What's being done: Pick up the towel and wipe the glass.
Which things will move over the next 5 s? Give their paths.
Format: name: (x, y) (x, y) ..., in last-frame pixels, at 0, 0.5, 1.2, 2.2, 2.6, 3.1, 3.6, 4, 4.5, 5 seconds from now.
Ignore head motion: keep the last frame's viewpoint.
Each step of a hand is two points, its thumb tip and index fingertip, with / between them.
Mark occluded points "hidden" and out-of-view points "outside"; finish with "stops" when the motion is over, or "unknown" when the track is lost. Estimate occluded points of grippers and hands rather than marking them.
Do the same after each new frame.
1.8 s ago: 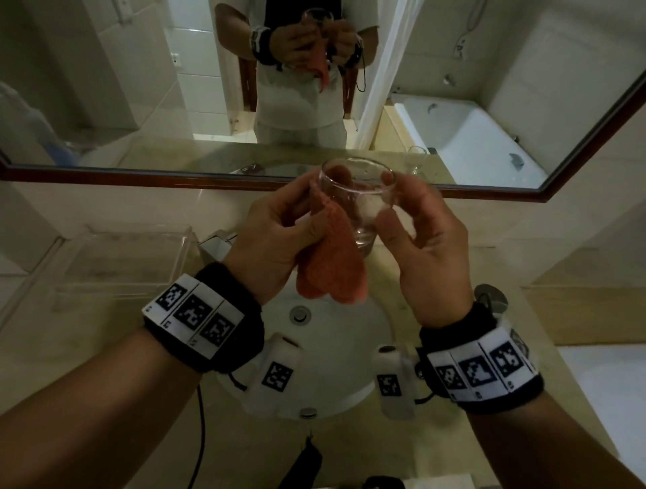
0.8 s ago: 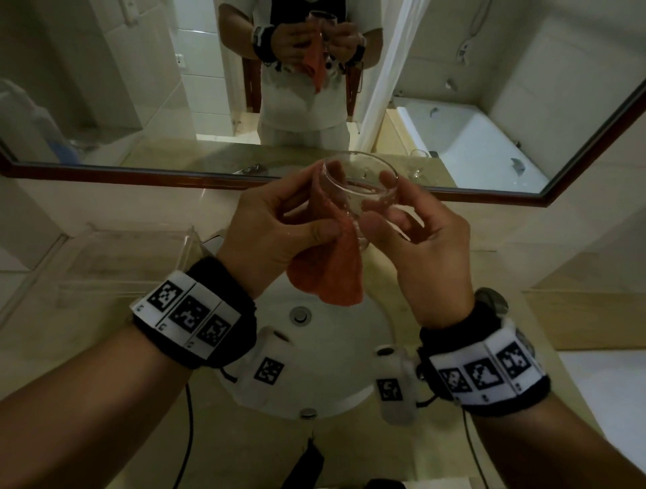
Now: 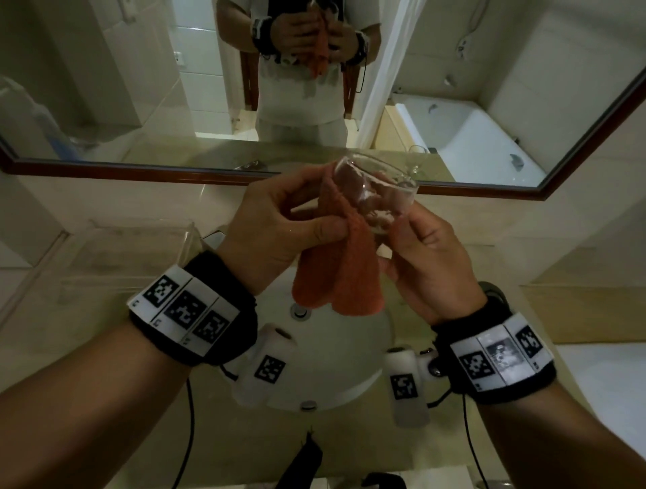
orange-red cloth: (338, 257) (344, 245) (332, 194) (339, 256) (339, 244) (336, 249) (334, 246) (332, 246) (326, 221) (356, 265)
clear drinking glass: (373, 194) (374, 180) (382, 202) (389, 213) (378, 202) (375, 211) (376, 212) (374, 215) (388, 198) (409, 232)
left hand: (346, 223)/(344, 171) (357, 217)/(343, 168) (338, 155)/(351, 134) (362, 204)/(373, 210) (345, 187)/(364, 207) (343, 194)/(361, 210) (349, 192)/(367, 200) (351, 189)/(361, 218) (297, 170)/(335, 183) (348, 216)/(382, 234)
right hand: (391, 214)/(367, 186) (403, 183)/(381, 161) (385, 202)/(381, 177) (350, 253)/(378, 181) (370, 213)/(379, 187) (388, 191)/(378, 198) (377, 197)/(371, 191) (344, 254)/(362, 181) (355, 219)/(387, 177) (375, 254)/(412, 211)

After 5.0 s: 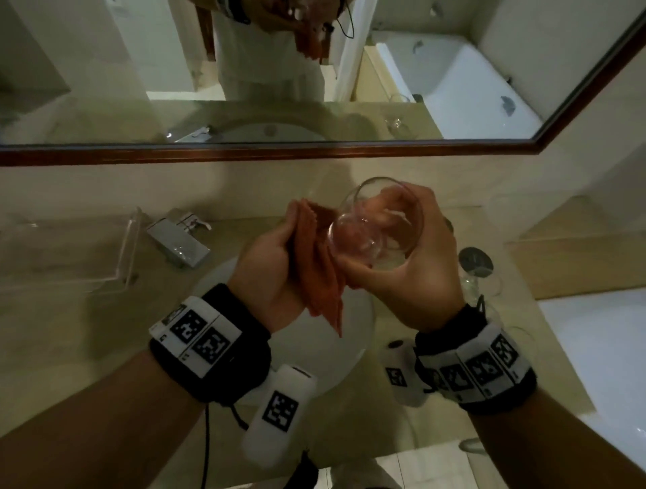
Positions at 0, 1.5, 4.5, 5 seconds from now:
orange-red cloth: (317, 262) (363, 243) (310, 305) (320, 312)
clear drinking glass: (376, 224) (446, 214) (441, 219) (441, 219)
clear drinking glass: (480, 288) (480, 288) hidden (331, 281)
left hand: (301, 203)/(348, 220) (346, 210)/(365, 219) (298, 259)/(323, 276) (294, 257)/(341, 287)
right hand: (333, 256)/(379, 194) (439, 229)/(441, 211) unknown

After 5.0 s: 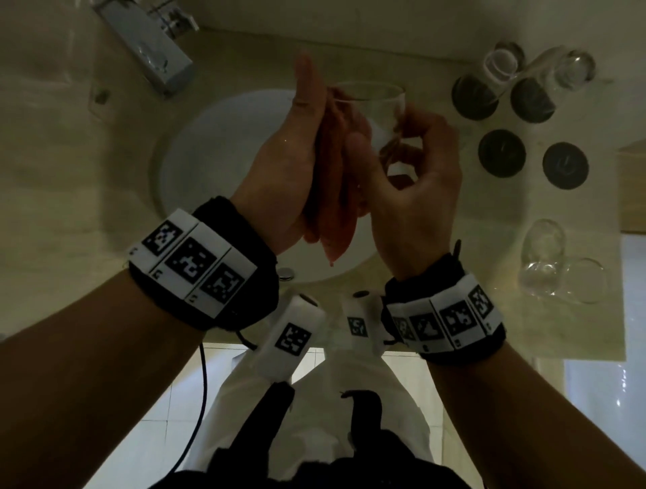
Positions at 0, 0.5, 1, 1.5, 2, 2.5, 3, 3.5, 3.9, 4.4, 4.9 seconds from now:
orange-red cloth: (335, 181) (343, 188) (353, 175) (363, 173) (371, 171) (376, 179) (378, 183) (383, 164) (382, 165) (380, 168) (374, 175)
clear drinking glass: (365, 131) (367, 136) (378, 119) (387, 117) (377, 113) (389, 114) (413, 104) (404, 97) (414, 92) (418, 90) (430, 95)
left hand: (308, 70)/(378, 150) (297, 74)/(381, 128) (308, 58)/(396, 113) (304, 62)/(413, 102) (313, 51)/(401, 99) (323, 52)/(396, 127) (377, 102)/(395, 98) (367, 61)/(393, 85) (365, 62)/(391, 79) (378, 74)/(401, 74) (379, 74)/(396, 61)
right hand: (364, 129)/(388, 118) (401, 134)/(390, 130) (409, 121)/(410, 121) (396, 138)/(411, 122) (418, 124)/(398, 120) (424, 122)/(406, 119) (427, 102)/(445, 80) (466, 82)/(421, 89) (431, 88)/(420, 82) (446, 81)/(430, 92) (406, 95)/(440, 55)

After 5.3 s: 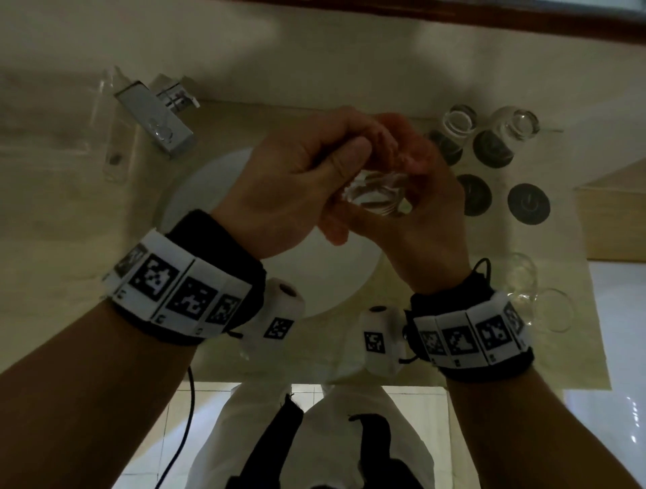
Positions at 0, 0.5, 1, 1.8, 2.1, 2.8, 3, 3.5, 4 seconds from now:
orange-red cloth: (341, 207) (350, 198) (330, 208) (318, 215) (323, 220) (323, 230) (327, 233) (326, 224) (354, 214)
clear drinking glass: (378, 181) (387, 180) (367, 168) (360, 169) (366, 177) (364, 183) (366, 189) (369, 183) (396, 176)
left hand: (363, 139)/(385, 154) (369, 205)/(376, 206) (346, 188)/(357, 172) (344, 169)/(355, 166) (347, 179)/(359, 175) (359, 185)/(370, 180) (357, 194)/(365, 184) (354, 183)/(361, 172) (378, 173)/(385, 161)
right hand: (339, 205)/(382, 145) (341, 214)/(379, 151) (368, 169)/(373, 146) (358, 195)/(381, 146) (375, 169)/(373, 162) (362, 210)/(380, 160) (386, 163)/(382, 151) (374, 189)/(389, 151) (406, 179)/(416, 148)

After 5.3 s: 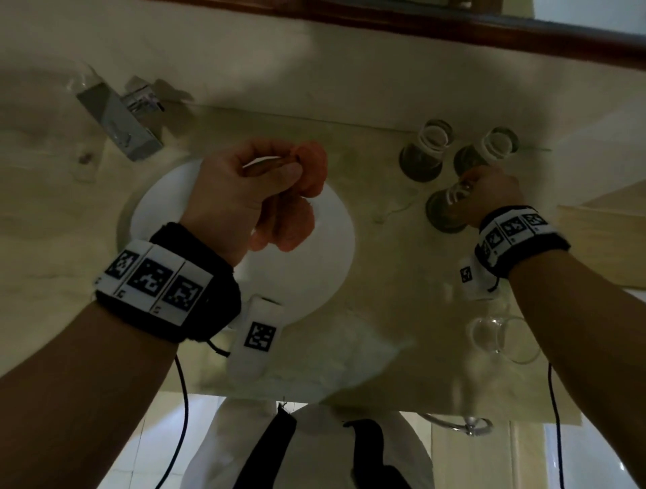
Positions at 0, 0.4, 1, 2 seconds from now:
orange-red cloth: (293, 200) (321, 204) (347, 236) (257, 200)
clear drinking glass: (507, 338) (507, 338) (497, 348) (287, 218)
left hand: (294, 165)/(296, 155) (330, 172)/(331, 163) (364, 205)/(367, 203) (265, 165)/(266, 152)
right hand: (450, 209)/(464, 184) (481, 249)/(514, 228) (468, 354)/(498, 311) (276, 237)/(323, 172)

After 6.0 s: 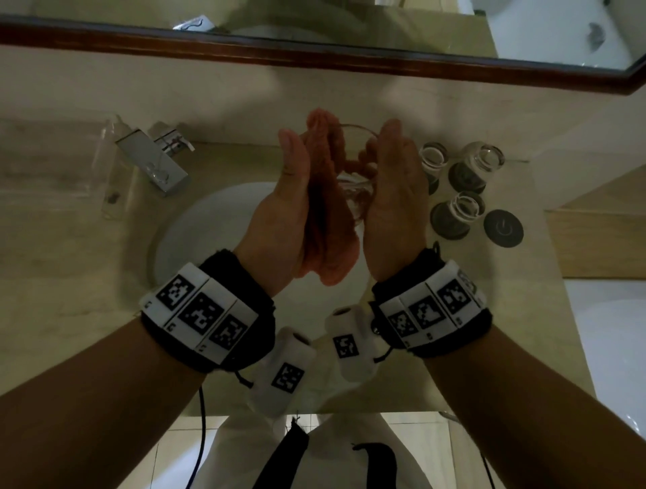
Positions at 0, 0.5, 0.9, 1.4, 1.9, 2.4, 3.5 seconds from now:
orange-red cloth: hidden (326, 218) (330, 218) (328, 213) (320, 201) (330, 222) (335, 181)
clear drinking glass: hidden (343, 178) (348, 178) (349, 163) (335, 160) (348, 148) (371, 191)

